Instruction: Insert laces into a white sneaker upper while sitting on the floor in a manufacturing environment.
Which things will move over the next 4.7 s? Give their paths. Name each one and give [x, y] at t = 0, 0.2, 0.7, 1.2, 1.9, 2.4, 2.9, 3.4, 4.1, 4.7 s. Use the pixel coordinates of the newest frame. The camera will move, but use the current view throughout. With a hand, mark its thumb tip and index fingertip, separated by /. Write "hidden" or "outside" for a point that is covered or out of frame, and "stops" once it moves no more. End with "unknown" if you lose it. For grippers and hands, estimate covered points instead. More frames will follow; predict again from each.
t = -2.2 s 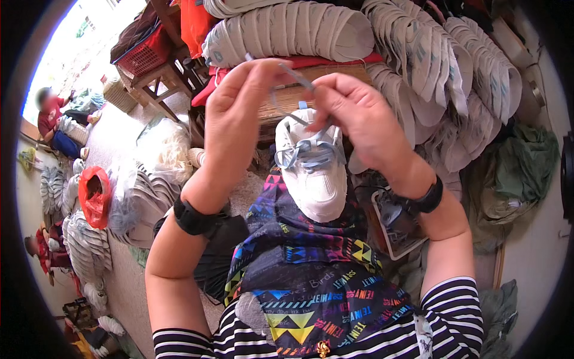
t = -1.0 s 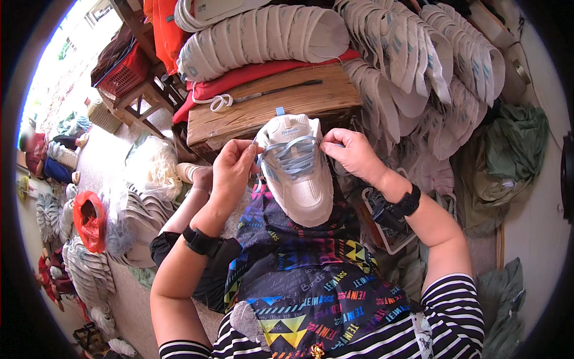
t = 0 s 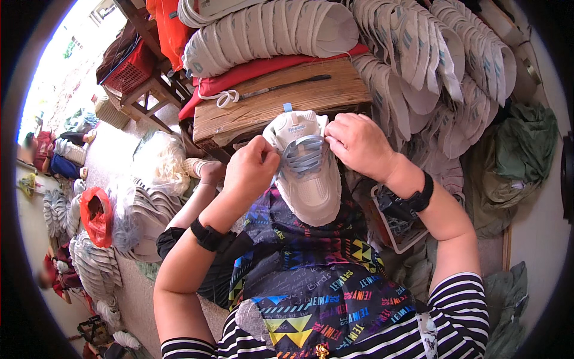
left hand: [270, 153]/[269, 155] [268, 147]/[270, 140] [277, 151]/[274, 146] [303, 124]/[303, 125] [280, 95]/[282, 100] [317, 121]/[310, 115] [207, 120]/[220, 122] [239, 137]/[246, 134] [268, 151]/[267, 155] [271, 145]/[267, 141]
right hand: [332, 142]/[335, 136] [329, 133]/[325, 119] [323, 139]/[330, 135] [304, 106]/[306, 116] [299, 105]/[288, 112] [329, 101]/[319, 103] [349, 92]/[345, 93] [335, 134]/[336, 135] [335, 129]/[337, 121] [330, 137]/[328, 128]

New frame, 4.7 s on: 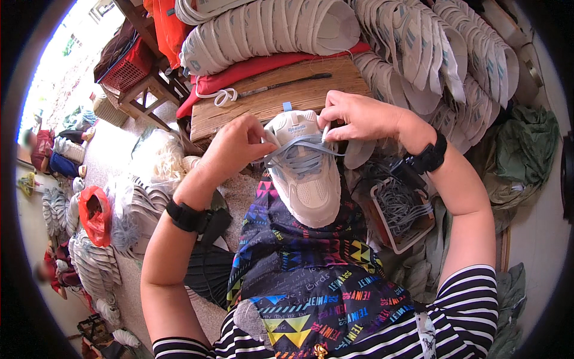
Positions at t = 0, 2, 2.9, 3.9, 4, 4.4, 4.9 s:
white sneaker upper: [303, 171] [302, 174] [302, 168] [307, 175] [294, 152] outside outside
blue-grey shoelace: [300, 155] [298, 160] [299, 154] [294, 190] [277, 171] hidden hidden
left hand: [269, 145]/[265, 141] [283, 172]/[270, 168] [252, 158]/[254, 147] [262, 173]/[251, 133] [244, 177]/[234, 140] [213, 203]/[198, 185] [209, 202]/[194, 188]
right hand: [329, 137]/[327, 128] [318, 165]/[323, 153] [351, 123]/[343, 126] [333, 111]/[297, 127] [332, 89]/[295, 101] outside outside

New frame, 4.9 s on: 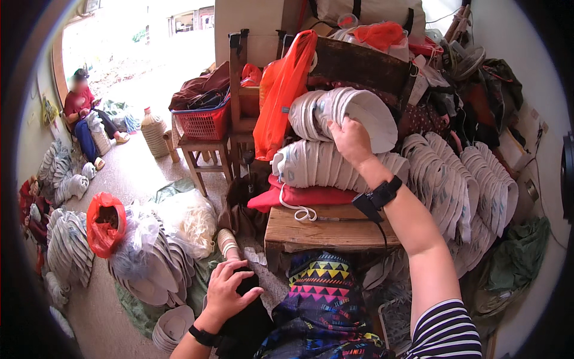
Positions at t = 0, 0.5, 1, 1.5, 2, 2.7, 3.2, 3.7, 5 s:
white sneaker upper: hidden hidden [215, 321] [211, 309] [158, 264] [253, 263] [314, 265] [335, 264] [346, 282]
white sneaker upper: hidden hidden hidden hidden hidden hidden [291, 298] [273, 270] hidden
left hand: [262, 291]/[251, 275] [214, 274]/[219, 271] [191, 336]/[192, 341] [205, 323]/[209, 325] [141, 290]/[152, 283] [215, 282]/[191, 233] [251, 276]/[253, 251] [253, 257]/[244, 244] [328, 275]/[318, 252]
right hand: [328, 123]/[337, 128] [329, 130]/[336, 123] [345, 260]/[342, 246] [331, 279]/[326, 267] [331, 276]/[326, 267] [312, 303]/[319, 273] [335, 286]/[319, 272] [376, 246]/[359, 243] [372, 247]/[358, 253]

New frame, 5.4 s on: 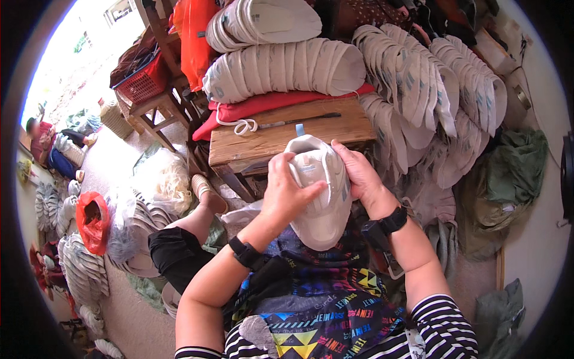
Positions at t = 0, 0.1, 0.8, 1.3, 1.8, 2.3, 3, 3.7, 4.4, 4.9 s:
white sneaker upper: [318, 191] [319, 193] [316, 200] [324, 196] [327, 200] [312, 196] stops
blue-grey shoelace: hidden hidden hidden hidden hidden hidden hidden [373, 202] [360, 208] [335, 220]
left hand: [321, 183]/[290, 154] [322, 184]/[297, 152] [316, 179]/[291, 160] [323, 173]/[304, 155] [328, 188]/[300, 161] [303, 198]/[276, 162] [283, 211]/[273, 182] [295, 206]/[295, 182] [295, 235]/[297, 241] [331, 218]/[327, 230]
right hand: [336, 140]/[322, 153] [334, 141]/[321, 153] [329, 153]/[330, 151] [327, 154]/[326, 156] [338, 158]/[335, 158] [404, 224]/[403, 224] [377, 215]/[381, 214] [375, 191]/[374, 192] [423, 179]/[423, 173] [341, 211]/[330, 210]

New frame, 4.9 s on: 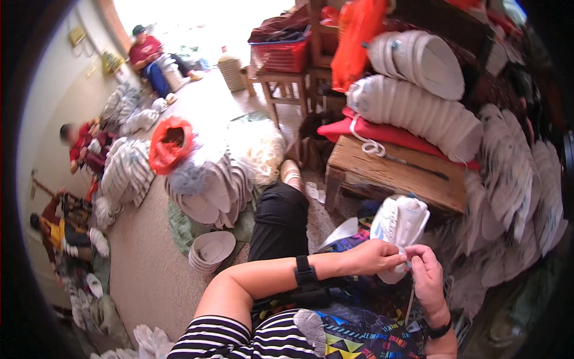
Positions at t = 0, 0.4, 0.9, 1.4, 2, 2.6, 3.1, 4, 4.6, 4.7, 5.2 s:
blue-grey shoelace: [406, 262] [404, 262] [408, 255] [412, 249] [414, 247] [414, 243] [415, 246] [374, 235] [378, 241] stops
left hand: [404, 258]/[393, 267] [399, 256]/[391, 261] [385, 250]/[384, 245] [386, 257]/[393, 239] [389, 259]/[394, 239] [392, 255]/[403, 235] [397, 248]/[404, 233] [184, 179]/[187, 178] [183, 201]/[186, 197] [184, 197]/[186, 193] [150, 197]/[149, 193]
right hand: [415, 257]/[407, 252] [402, 258]/[402, 253] [410, 247]/[412, 245] [408, 246]/[412, 246] [408, 246]/[407, 246] [407, 242]/[412, 242] [411, 243]/[415, 242] [425, 259]/[427, 261] [483, 274]/[482, 266] [490, 281]/[490, 274] [506, 297]/[503, 300]

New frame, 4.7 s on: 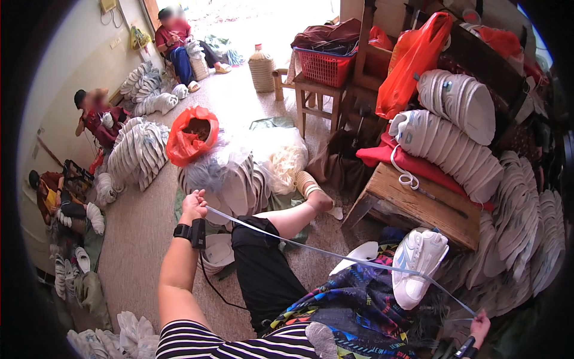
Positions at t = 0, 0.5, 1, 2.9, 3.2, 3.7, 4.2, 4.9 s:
blue-grey shoelace: [395, 268] [393, 269] [399, 265] [409, 275] stops
left hand: [188, 194]/[190, 190] [150, 188]/[150, 183] [274, 215]/[277, 205] [399, 270]/[391, 277] [398, 269]/[394, 274] [397, 269]/[393, 269] [392, 270]/[404, 264] [402, 264]/[396, 261]
right hand: [475, 313]/[476, 307] [487, 328]/[484, 331] [483, 320]/[479, 323] [419, 278]/[416, 284] [421, 276]/[422, 277] [419, 278]/[421, 278] [422, 277]/[422, 264] [417, 277]/[421, 265]

